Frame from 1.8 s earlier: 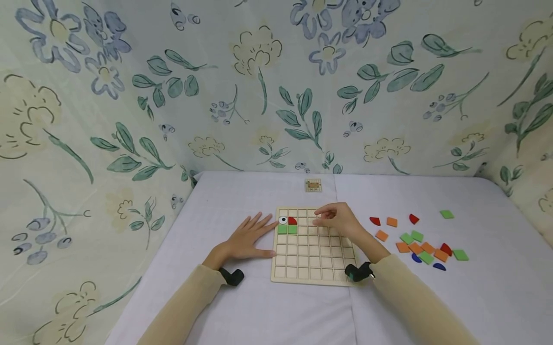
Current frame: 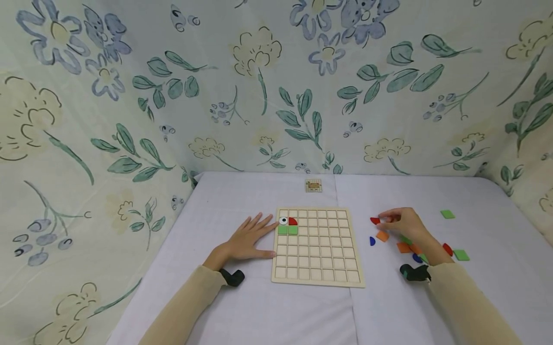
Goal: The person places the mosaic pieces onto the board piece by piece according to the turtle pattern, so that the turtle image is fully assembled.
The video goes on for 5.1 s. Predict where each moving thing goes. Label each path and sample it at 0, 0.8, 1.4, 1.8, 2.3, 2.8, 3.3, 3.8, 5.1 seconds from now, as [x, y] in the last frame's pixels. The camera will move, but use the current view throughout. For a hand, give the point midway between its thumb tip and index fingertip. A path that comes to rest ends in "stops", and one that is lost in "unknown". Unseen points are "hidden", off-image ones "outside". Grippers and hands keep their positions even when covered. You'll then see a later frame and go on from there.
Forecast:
red quarter-circle tile: [375, 220] [375, 220] [376, 220] [375, 220] [374, 221] [372, 222] [371, 220] [356, 219] [307, 228]
right hand: [383, 223] [383, 225] [382, 223] [380, 221] [380, 222] [380, 223] [379, 221] [364, 220] [313, 230]

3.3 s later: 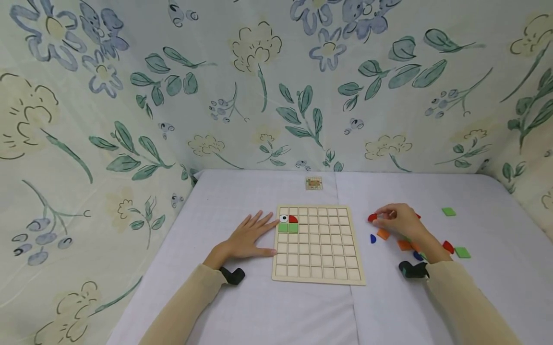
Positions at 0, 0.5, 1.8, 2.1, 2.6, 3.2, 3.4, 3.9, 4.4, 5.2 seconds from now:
red quarter-circle tile: [372, 218] [357, 217] [307, 226] [304, 228] stops
right hand: [380, 219] [365, 218] [314, 228] [312, 230] [310, 229] [310, 229] [311, 230] [319, 222] [347, 213] [402, 220]

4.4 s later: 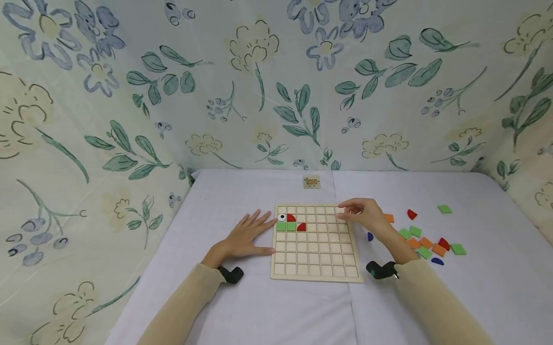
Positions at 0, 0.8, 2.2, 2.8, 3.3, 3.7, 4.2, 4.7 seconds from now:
green square tile: [416, 231] [416, 231] [415, 231] [415, 231] [416, 230] [419, 226] [400, 225] [375, 225]
right hand: [344, 212] [399, 218] [423, 233] [423, 234] [425, 233] [425, 229] [408, 229] [382, 228]

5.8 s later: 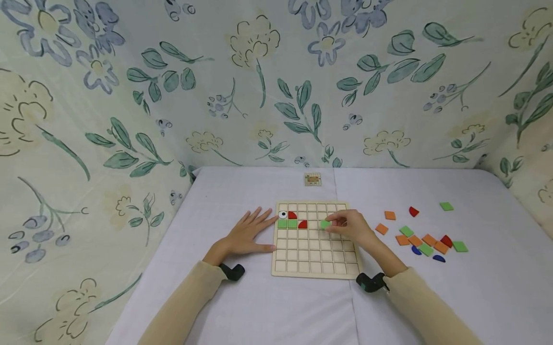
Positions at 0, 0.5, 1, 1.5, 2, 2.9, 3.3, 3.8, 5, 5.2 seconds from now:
green square tile: [326, 224] [316, 223] stops
right hand: [331, 226] [322, 224] [320, 225] [319, 226] [319, 226] [324, 220] [348, 210] [381, 207] [399, 216] [398, 217]

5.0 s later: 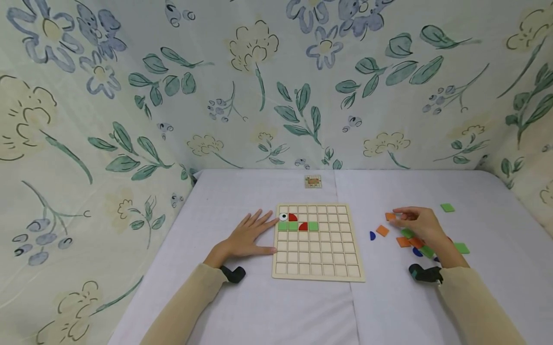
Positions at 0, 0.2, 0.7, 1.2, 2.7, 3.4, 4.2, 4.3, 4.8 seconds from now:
orange square tile: [391, 217] [390, 217] [389, 218] [389, 217] [346, 215] [327, 220] [324, 225] stops
right hand: [399, 218] [399, 219] [398, 220] [398, 219] [353, 218] [334, 222] [331, 226] stops

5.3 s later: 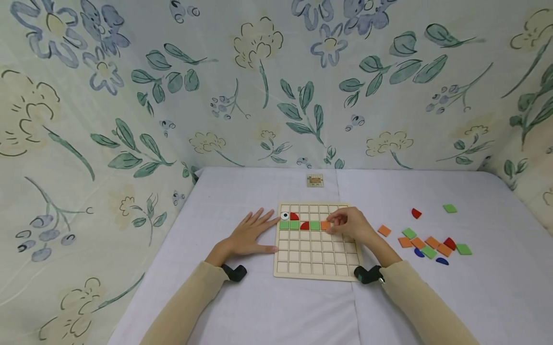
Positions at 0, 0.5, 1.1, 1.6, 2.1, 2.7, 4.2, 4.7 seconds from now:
right hand: [333, 226] [350, 213] [396, 204] [416, 204] [421, 209] stops

